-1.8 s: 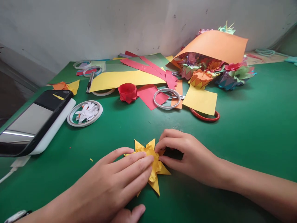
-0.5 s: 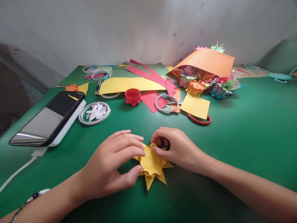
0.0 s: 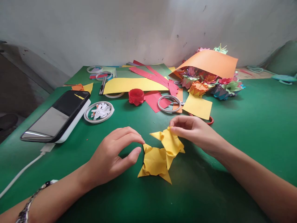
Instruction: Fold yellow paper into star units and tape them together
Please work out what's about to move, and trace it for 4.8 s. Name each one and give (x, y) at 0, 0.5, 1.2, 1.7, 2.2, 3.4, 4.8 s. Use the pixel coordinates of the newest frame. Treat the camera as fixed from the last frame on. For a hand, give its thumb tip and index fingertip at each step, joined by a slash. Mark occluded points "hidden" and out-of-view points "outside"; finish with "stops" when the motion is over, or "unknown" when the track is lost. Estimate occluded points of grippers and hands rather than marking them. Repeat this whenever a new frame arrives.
yellow paper star unit: (171, 142) (175, 131) stops
left hand: (137, 145)/(143, 146) (136, 143)/(143, 146) (147, 171)/(159, 163) (147, 169)/(158, 164) (148, 169)/(157, 164) (130, 139)/(121, 151) unknown
right hand: (168, 130)/(168, 132) (179, 118)/(175, 114) (178, 122)/(173, 123) (177, 124)/(176, 129) (180, 128)/(177, 133) (191, 111)/(181, 109) (222, 95)/(167, 155)

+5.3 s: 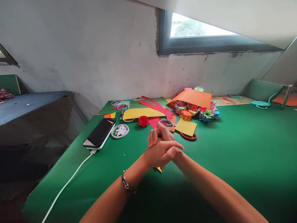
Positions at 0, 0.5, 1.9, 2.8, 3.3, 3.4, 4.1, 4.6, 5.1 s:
thin white tape roll: (167, 125) (167, 125) (167, 125) (164, 124) (161, 118) (157, 122) (157, 126) (156, 127) (157, 130)
right hand: (164, 127)/(150, 141) (161, 123)/(158, 142) (182, 116)/(178, 123) (167, 129)/(167, 128) (165, 124)/(163, 125) (161, 127)/(159, 128) (158, 127)/(156, 118) (158, 127)/(154, 126) (159, 127)/(160, 129)

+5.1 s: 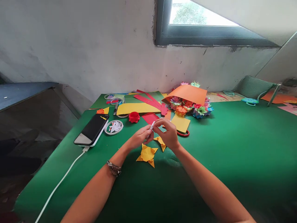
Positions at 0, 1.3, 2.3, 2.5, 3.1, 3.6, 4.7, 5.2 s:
thin white tape roll: (150, 129) (150, 126) (135, 131) stops
left hand: (154, 130)/(153, 134) (149, 128)/(143, 134) (141, 137)/(143, 132) (142, 149)/(149, 144) (142, 149)/(146, 148) (142, 149)/(145, 148) (147, 150)/(145, 148) (149, 151)/(146, 147)
right hand: (153, 126)/(154, 128) (152, 128)/(150, 131) (154, 138)/(153, 134) (153, 133)/(154, 135) (150, 141)/(145, 136) (149, 146)/(144, 143) (150, 147)/(148, 144) (154, 143)/(150, 144)

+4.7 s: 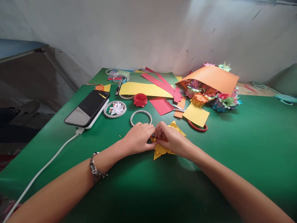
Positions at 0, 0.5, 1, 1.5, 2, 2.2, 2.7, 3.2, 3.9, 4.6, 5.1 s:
thin white tape roll: (141, 119) (141, 119) (141, 119) (154, 118) (164, 117) (162, 119) (157, 121) (151, 123) (150, 118) stops
left hand: (155, 142)/(152, 139) (157, 144)/(153, 139) (150, 137)/(152, 132) (156, 125)/(155, 124) (160, 131)/(162, 131) (161, 132)/(161, 133) (161, 131)/(160, 132) (161, 133)/(158, 135) (159, 130)/(156, 133) (154, 128)/(156, 131) (156, 125)/(155, 133)
right hand: (158, 140)/(158, 136) (164, 136)/(160, 136) (163, 138)/(157, 137) (161, 126)/(159, 117) (165, 127)/(166, 107) (165, 128)/(161, 116) (166, 126)/(159, 119) (164, 128)/(156, 120) (164, 129)/(157, 127) (162, 131)/(161, 135) (163, 129)/(160, 134)

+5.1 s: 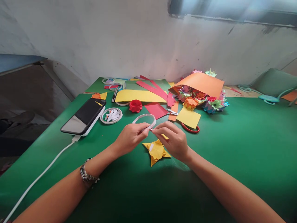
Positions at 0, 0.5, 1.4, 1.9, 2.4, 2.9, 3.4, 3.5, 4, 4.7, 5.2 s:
yellow paper star unit: (157, 151) (157, 151) (158, 153) (154, 144) (153, 145) (152, 145) (153, 144) (153, 144) (152, 145) (151, 140) (154, 141)
thin white tape roll: (144, 123) (146, 125) (133, 121) stops
left hand: (149, 128)/(149, 136) (145, 122)/(148, 130) (157, 145)/(164, 138) (150, 136)/(152, 129) (148, 138)/(151, 130) (149, 137)/(150, 126) (150, 137)/(151, 127) (149, 137)/(151, 128) (152, 138)/(152, 129) (151, 133)/(151, 125) (152, 134)/(152, 125)
right hand: (155, 132)/(153, 136) (156, 135)/(154, 140) (161, 124)/(158, 113) (159, 131)/(159, 132) (154, 138)/(154, 140) (154, 136)/(155, 139) (154, 137)/(156, 139) (154, 137)/(156, 140) (154, 137)/(155, 140) (154, 132)/(154, 133) (155, 132)/(157, 139)

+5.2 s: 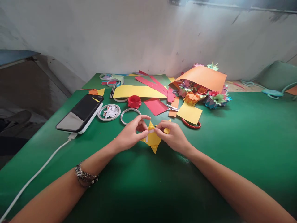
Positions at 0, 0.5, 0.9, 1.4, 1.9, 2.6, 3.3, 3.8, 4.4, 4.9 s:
yellow paper star unit: (153, 138) (157, 136) (158, 142) stops
thin white tape roll: (131, 117) (131, 117) (132, 117) (152, 119) (148, 122) (145, 121) (145, 121) (151, 125) (153, 130) (152, 125)
left hand: (151, 131)/(152, 121) (141, 122)/(140, 117) (134, 124)/(133, 126) (155, 131)/(153, 131) (154, 133)/(152, 133) (151, 131)/(153, 129) (151, 131)/(151, 132) (151, 133)/(150, 135) (151, 132)/(149, 139) (150, 132)/(150, 135)
right hand: (155, 129)/(157, 135) (160, 128)/(159, 133) (159, 126)/(155, 127) (157, 127)/(155, 117) (156, 129)/(154, 128) (158, 128)/(155, 128) (157, 133)/(159, 141) (158, 138)/(157, 144) (160, 145)/(157, 151) (159, 134)/(153, 135)

